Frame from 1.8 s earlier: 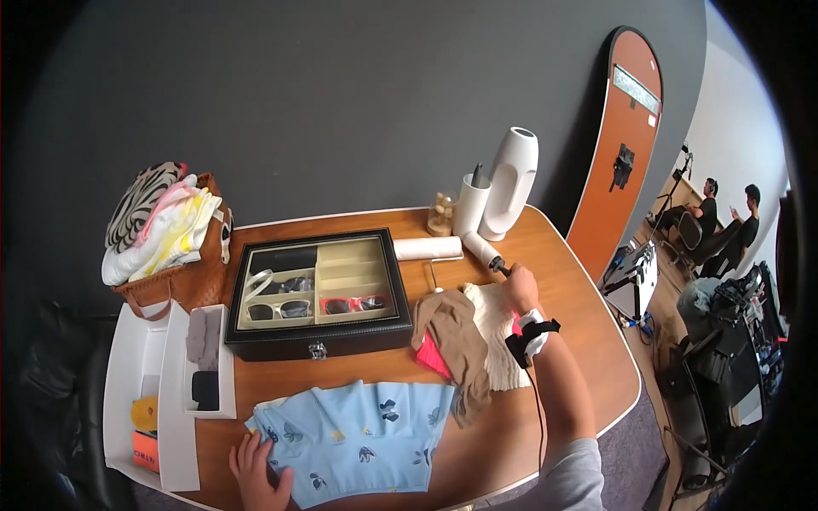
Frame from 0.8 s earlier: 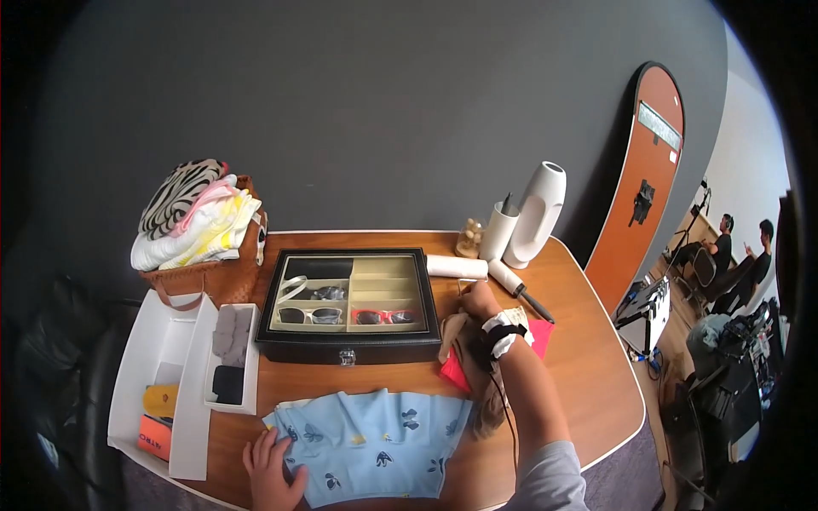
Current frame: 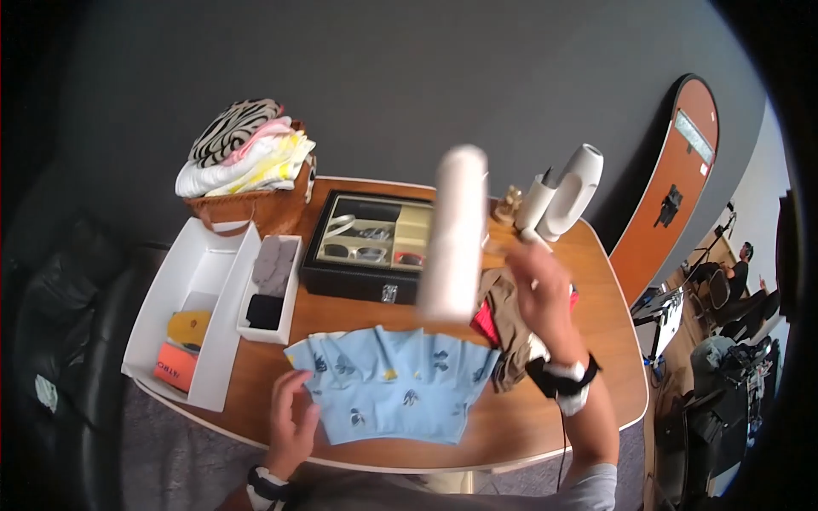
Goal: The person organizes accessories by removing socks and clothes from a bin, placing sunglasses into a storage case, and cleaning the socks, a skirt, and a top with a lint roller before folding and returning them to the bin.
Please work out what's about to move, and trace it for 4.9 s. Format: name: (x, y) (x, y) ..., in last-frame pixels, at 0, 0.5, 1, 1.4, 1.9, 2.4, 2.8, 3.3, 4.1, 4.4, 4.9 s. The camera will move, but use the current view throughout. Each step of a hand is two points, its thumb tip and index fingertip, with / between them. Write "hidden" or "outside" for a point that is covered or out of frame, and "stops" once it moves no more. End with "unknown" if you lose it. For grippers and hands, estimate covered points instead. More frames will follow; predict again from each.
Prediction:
large lint roller with white handle: (456, 238) (354, 406) (396, 403) (469, 382) (460, 393) (404, 384) (357, 376) (301, 372) (445, 378) (467, 383) (362, 370)
left hand: (315, 407)/(308, 374) (338, 421)/(367, 405) (376, 419)/(379, 398) (329, 410)/(317, 375) (322, 403)/(309, 372) (310, 396)/(295, 364) (295, 390)/(279, 360) (278, 387)/(273, 356) (316, 397)/(305, 369) (300, 391)/(290, 362) (284, 387)/(285, 362)
right hand: (515, 273)/(504, 255) (457, 425)/(466, 413) (528, 375)/(501, 382) (575, 368)/(556, 374) (565, 372)/(548, 380) (516, 373)/(499, 370) (449, 374)/(448, 360) (377, 361)/(376, 356) (562, 360)/(542, 370) (583, 364)/(560, 370) (476, 345)/(458, 353)

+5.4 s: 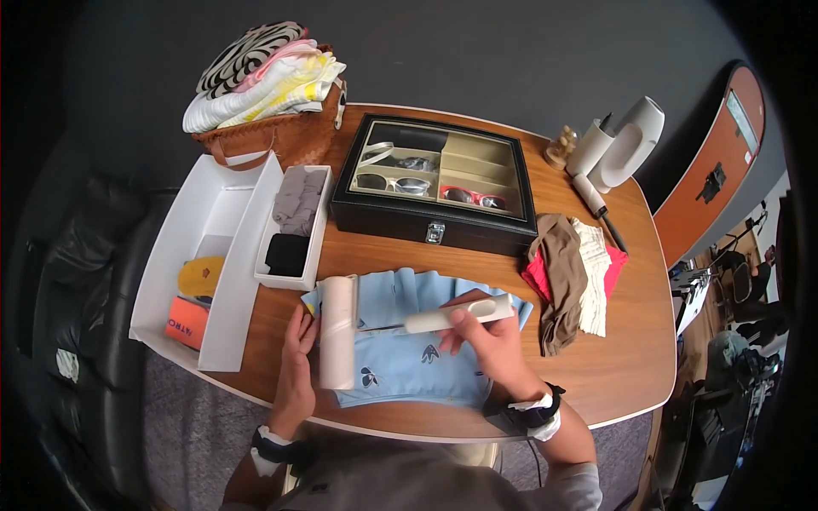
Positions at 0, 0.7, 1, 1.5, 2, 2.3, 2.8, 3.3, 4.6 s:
large lint roller with white handle: (340, 332) (506, 339) (487, 337) (379, 334) (364, 330) (458, 335) (555, 353) (564, 324) (613, 333)
light blue patterned skirt: (406, 340) (406, 340) (406, 340) (406, 340) (406, 340) (406, 340) (406, 340) (406, 340) (422, 403)
left hand: (296, 353)/(298, 307) (328, 354)/(313, 313) (320, 354)/(319, 316) (306, 353)/(306, 310) (324, 353)/(305, 311) (350, 361)/(320, 314) (355, 363)/(329, 318) (350, 381)/(339, 352) (314, 319)/(315, 312)
right hand: (451, 314)/(444, 315) (629, 333)/(608, 341) (616, 326)/(595, 333) (479, 316)/(475, 310) (489, 318)/(479, 317) (589, 334)/(570, 339) (665, 354)/(644, 351) (642, 343)/(628, 348) (544, 349)/(539, 343)

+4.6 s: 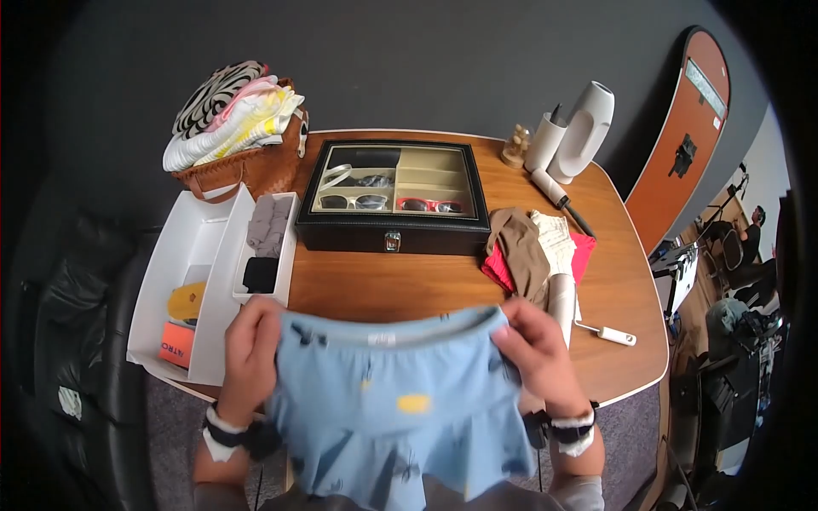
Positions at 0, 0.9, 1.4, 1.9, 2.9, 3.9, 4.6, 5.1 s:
large lint roller with white handle: (562, 308) (562, 324) (558, 321) (526, 325) (417, 334) (311, 334) (470, 332) (375, 329)
light blue patterned skirt: (397, 402) (394, 347) stops
left hand: (275, 319)/(279, 315) (318, 372)/(297, 337) (315, 369)/(296, 338) (309, 366)/(293, 338) (287, 362)/(278, 339) (271, 357)/(261, 335) (278, 358)/(264, 335) (271, 356)/(260, 334)
right hand: (491, 332)/(488, 327) (624, 348)/(625, 326) (650, 328)/(649, 318) (644, 309)/(628, 310) (546, 290)/(538, 285) (431, 330)/(430, 318) (594, 302)/(579, 301) (502, 296)/(492, 291)

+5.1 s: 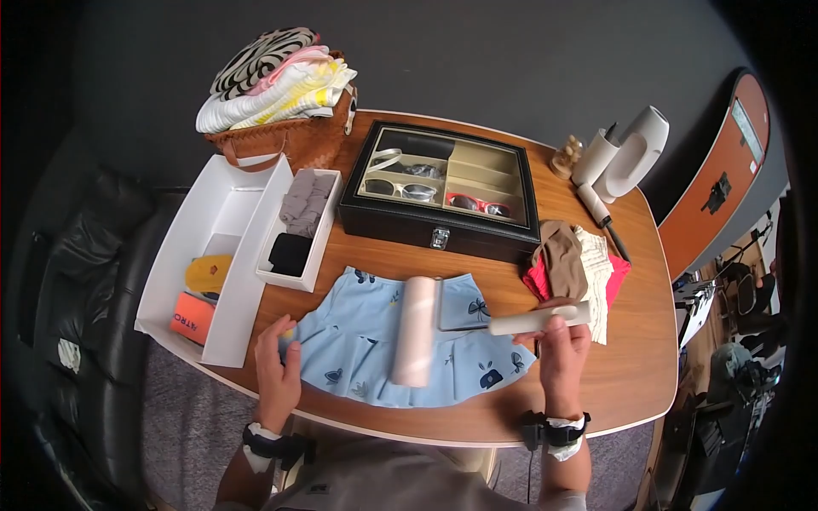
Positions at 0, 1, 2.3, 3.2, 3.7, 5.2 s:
large lint roller with white handle: (417, 332) (418, 331) (568, 319) (598, 322) stops
light blue patterned skirt: (390, 337) (390, 337) (390, 337) (390, 337) (404, 333) (417, 349)
left hand: (295, 344)/(287, 319) (292, 342)/(287, 320) (329, 341)/(325, 309) (356, 287)/(350, 261) (357, 286)/(355, 261) (480, 437)/(492, 415)
right hand: (552, 316)/(542, 308) (556, 328)/(549, 320) (655, 331)/(643, 327) (547, 311)/(547, 307) (465, 291)/(474, 284) (549, 357)/(540, 348)

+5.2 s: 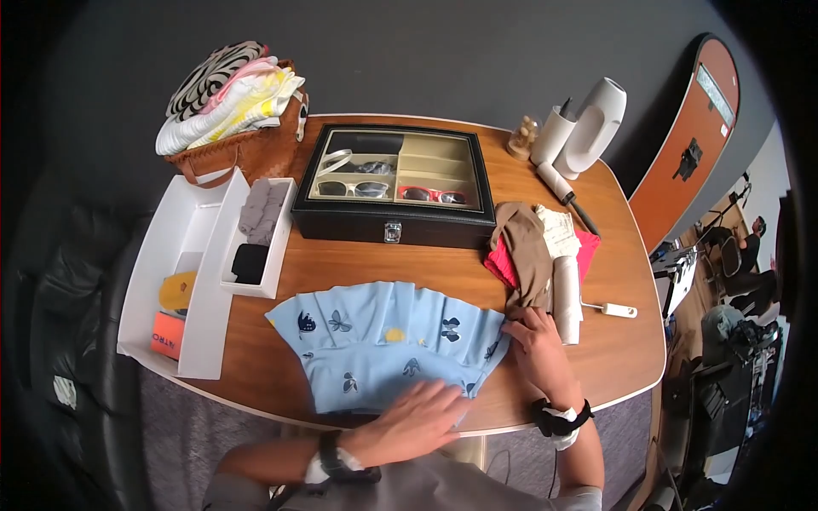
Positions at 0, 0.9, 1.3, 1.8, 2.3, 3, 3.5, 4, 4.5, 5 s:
light blue patterned skirt: (390, 345) (438, 358) (386, 358) (370, 348) (388, 357) (372, 351) (381, 378) (373, 354) (372, 350) (314, 339)
left hand: (456, 427)/(464, 404) (465, 442)/(472, 428) (341, 404)/(333, 392) (317, 371)/(313, 358) (345, 403)/(336, 373) (356, 435)/(363, 410) (316, 394)/(317, 374) (351, 386)/(340, 352) (345, 378)/(350, 335) (282, 342)/(297, 284)
right hand: (519, 340)/(508, 331) (561, 329)/(558, 321) (355, 283)/(351, 272) (431, 371)/(416, 348) (404, 442)/(381, 407) (435, 403)/(415, 380) (421, 376)/(411, 352) (391, 336)/(386, 315) (394, 380)/(367, 331) (314, 382)/(330, 302)

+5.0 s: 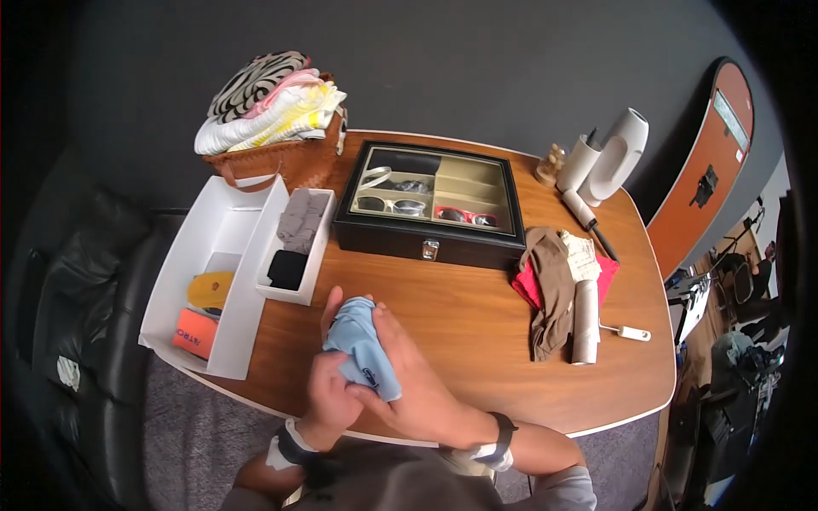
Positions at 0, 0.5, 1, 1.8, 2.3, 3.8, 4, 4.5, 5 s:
light blue patterned skirt: (359, 345) (248, 276) (220, 228) (245, 246) (231, 241) (238, 244) stops
brown garment: (552, 286) (552, 286) (552, 286) (552, 286) (552, 286) (417, 353) (415, 348) (468, 339) (506, 341)
left hand: (331, 346)/(345, 292) (229, 282)/(229, 242) (206, 224)/(213, 215) (242, 267)/(237, 231) (236, 242)/(233, 212) (385, 373)/(379, 335) (407, 396)/(413, 365) (423, 395)/(419, 366) (456, 359)/(448, 348)
right hand: (355, 387)/(379, 311) (277, 293)/(230, 244) (238, 235)/(216, 215) (285, 259)/(270, 247) (489, 370)/(480, 353) (478, 356)/(467, 326) (479, 336)/(478, 325) (544, 312)/(549, 313) (577, 333)/(594, 329)

